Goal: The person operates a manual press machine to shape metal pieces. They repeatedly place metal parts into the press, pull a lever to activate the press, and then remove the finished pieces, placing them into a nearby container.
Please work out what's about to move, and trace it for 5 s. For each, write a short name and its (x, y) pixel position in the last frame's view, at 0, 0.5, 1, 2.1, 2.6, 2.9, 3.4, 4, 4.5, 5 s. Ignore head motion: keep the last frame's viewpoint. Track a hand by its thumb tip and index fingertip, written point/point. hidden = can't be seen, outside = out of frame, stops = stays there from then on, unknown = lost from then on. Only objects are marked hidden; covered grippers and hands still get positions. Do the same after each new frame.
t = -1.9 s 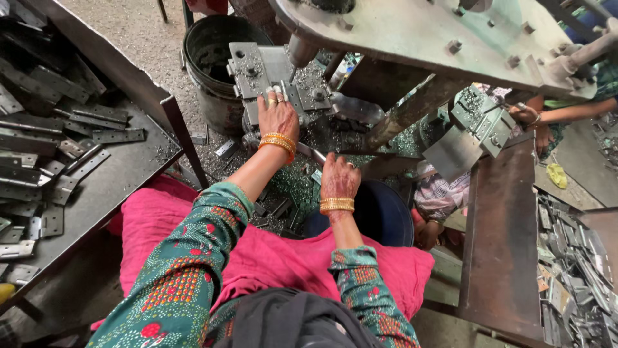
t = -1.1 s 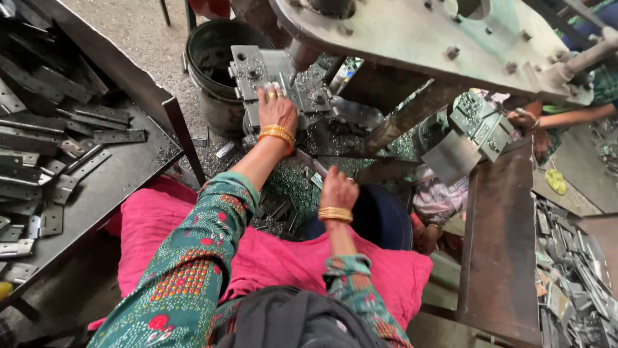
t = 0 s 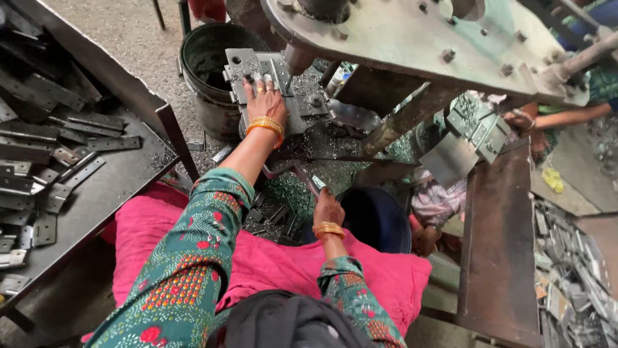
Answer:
bent metal press lever: (297, 170) (298, 167) (305, 157) (304, 159) (295, 168) (295, 168) (297, 164) (297, 175) (297, 164) (293, 166)
steel hinge: (274, 77) (275, 70) (286, 122) (281, 100) (276, 95) (277, 89) (276, 77) (272, 72) (269, 69) (265, 71)
left hand: (277, 95)/(272, 84) (276, 98)/(274, 88) (286, 146)/(285, 130) (290, 120)/(279, 114) (282, 119)/(276, 110) (282, 106)/(277, 91) (281, 99)/(274, 85) (278, 94)/(274, 82) (270, 88)/(266, 82) (271, 97)/(266, 87)
right hand: (318, 196)/(322, 195) (322, 197)/(325, 192) (323, 175)/(329, 169) (330, 173)/(332, 170) (315, 194)/(320, 191) (315, 200)/(320, 189) (320, 199)/(323, 191) (318, 206)/(321, 197) (325, 190)/(329, 183) (319, 197)/(326, 190)

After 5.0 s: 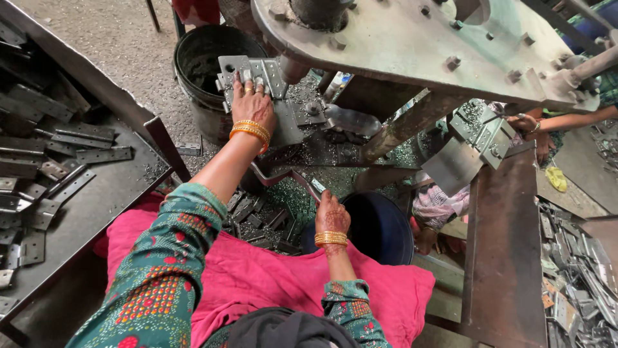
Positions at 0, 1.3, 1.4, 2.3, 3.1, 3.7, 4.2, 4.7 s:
bent metal press lever: (294, 174) (304, 167) (306, 163) (310, 160) (304, 162) (306, 169) (300, 172) (300, 174)
steel hinge: hidden hidden hidden (96, 127) (214, 149) (285, 111) stops
left hand: (270, 105)/(265, 94) (248, 80)/(242, 69) (247, 88)/(242, 78) (106, 115)/(101, 102) (216, 153)/(211, 139) (290, 125)/(282, 117) (291, 127)/(284, 129) (285, 123)/(280, 128)
right hand: (320, 205)/(327, 199) (335, 198)/(342, 194) (336, 194)/(341, 188) (335, 188)/(344, 184) (330, 186)/(339, 182) (336, 190)/(339, 183) (322, 200)/(328, 197) (322, 200)/(327, 199)

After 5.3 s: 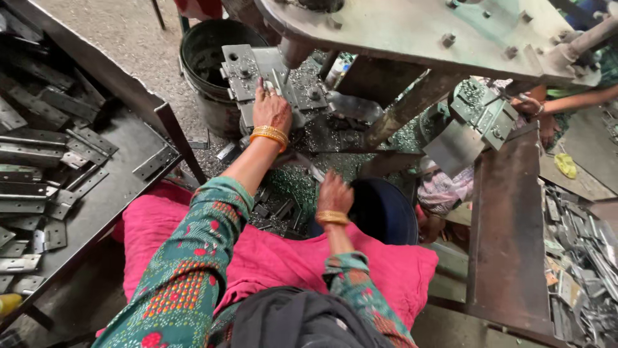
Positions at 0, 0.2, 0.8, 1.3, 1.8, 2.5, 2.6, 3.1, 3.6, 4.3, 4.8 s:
bent metal press lever: (300, 159) (305, 161) (304, 155) (301, 154) (303, 159) (302, 154) (303, 150) (314, 150) (306, 153) (300, 161) (302, 159)
steel hinge: (276, 85) (281, 79) (282, 83) (276, 77) (275, 72) (274, 60) (274, 74) (302, 85) (283, 99) (280, 96) (279, 84)
left hand: (283, 105)/(275, 103) (283, 103)/(276, 97) (281, 105)/(277, 99) (280, 99)/(274, 89) (279, 96)/(272, 83) (274, 113)/(273, 74) (279, 109)/(275, 80) (307, 98)/(306, 96) (291, 115)/(284, 113) (287, 112)/(278, 102) (282, 101)/(276, 97)
right hand: (329, 186)/(331, 182) (325, 189)/(327, 185) (326, 177)/(332, 175) (327, 185)/(332, 182) (324, 186)/(330, 181) (329, 185)/(330, 182) (333, 173)/(335, 171) (332, 163)/(335, 167) (333, 166)/(335, 165) (321, 189)/(326, 186) (322, 187)/(327, 183)

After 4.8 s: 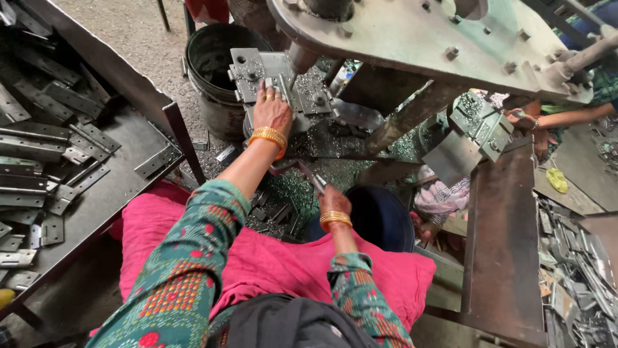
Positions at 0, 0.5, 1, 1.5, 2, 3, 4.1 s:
bent metal press lever: (301, 165) (305, 168) (303, 161) (300, 143) (296, 144) (312, 158) (303, 175)
steel hinge: (282, 91) (281, 84) (277, 65) stops
steel hinge: (156, 161) (156, 161) (156, 161) (134, 154) (116, 135) (292, 173) (283, 110)
left hand: (284, 108)/(278, 103) (284, 103)/(281, 97) (281, 111)/(280, 69) (141, 152)/(135, 147) (153, 135)/(139, 129) (281, 154)/(283, 146) (288, 120)/(281, 107)
right hand: (320, 193)/(325, 189) (326, 195)/(331, 192) (322, 191)/(328, 188) (319, 165)/(332, 164) (310, 156)/(321, 144) (303, 167)/(306, 154) (316, 202)/(324, 200)

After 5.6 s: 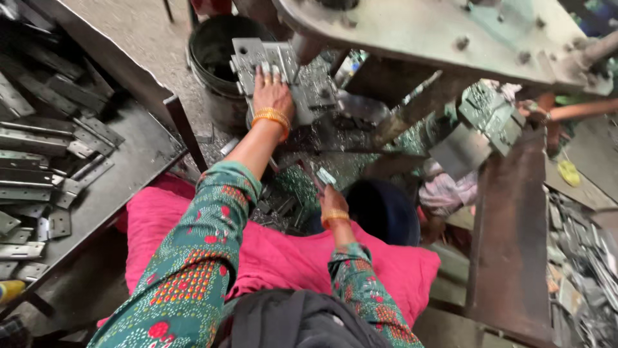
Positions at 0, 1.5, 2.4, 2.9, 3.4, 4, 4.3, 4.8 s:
steel hinge: (280, 70) (288, 94) (288, 98) (284, 87) (282, 73) (284, 70) (286, 59) (287, 56)
left hand: (283, 93)/(279, 76) (295, 106)/(285, 93) (293, 113)/(287, 105) (286, 101)/(280, 94) (285, 97)/(281, 87) (287, 91)/(283, 79) (288, 88)/(286, 78) (294, 88)/(290, 74)
right hand: (319, 196)/(327, 191) (329, 181)/(336, 177) (331, 188)/(332, 193) (331, 192)/(334, 189) (333, 190)/(335, 188) (336, 178)/(342, 173) (329, 195)/(332, 190) (334, 189)/(337, 183)

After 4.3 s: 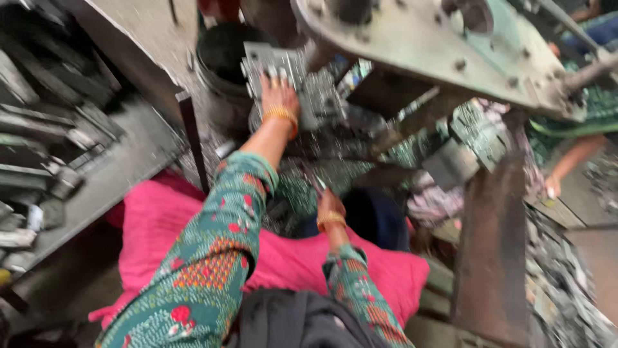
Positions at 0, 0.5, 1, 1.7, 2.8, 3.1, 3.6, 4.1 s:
bent metal press lever: (305, 168) (308, 166) (301, 152) (308, 153) (311, 151) (310, 153) (310, 154) (314, 156)
steel hinge: hidden hidden hidden (101, 130) (204, 141) (286, 103) (296, 108) (296, 113)
left hand: (289, 98)/(287, 88) (295, 98)/(291, 85) (208, 138)/(210, 134) (100, 123)/(95, 107) (208, 146)/(205, 130) (298, 111)/(295, 107) (296, 127)/(298, 122) (301, 128)/(296, 116)
right hand: (321, 203)/(325, 199) (327, 198)/(330, 192) (335, 169)/(342, 163) (344, 160)/(350, 166) (341, 157)/(346, 163) (338, 162)/(345, 167) (334, 162)/(340, 164) (330, 165)/(341, 163)

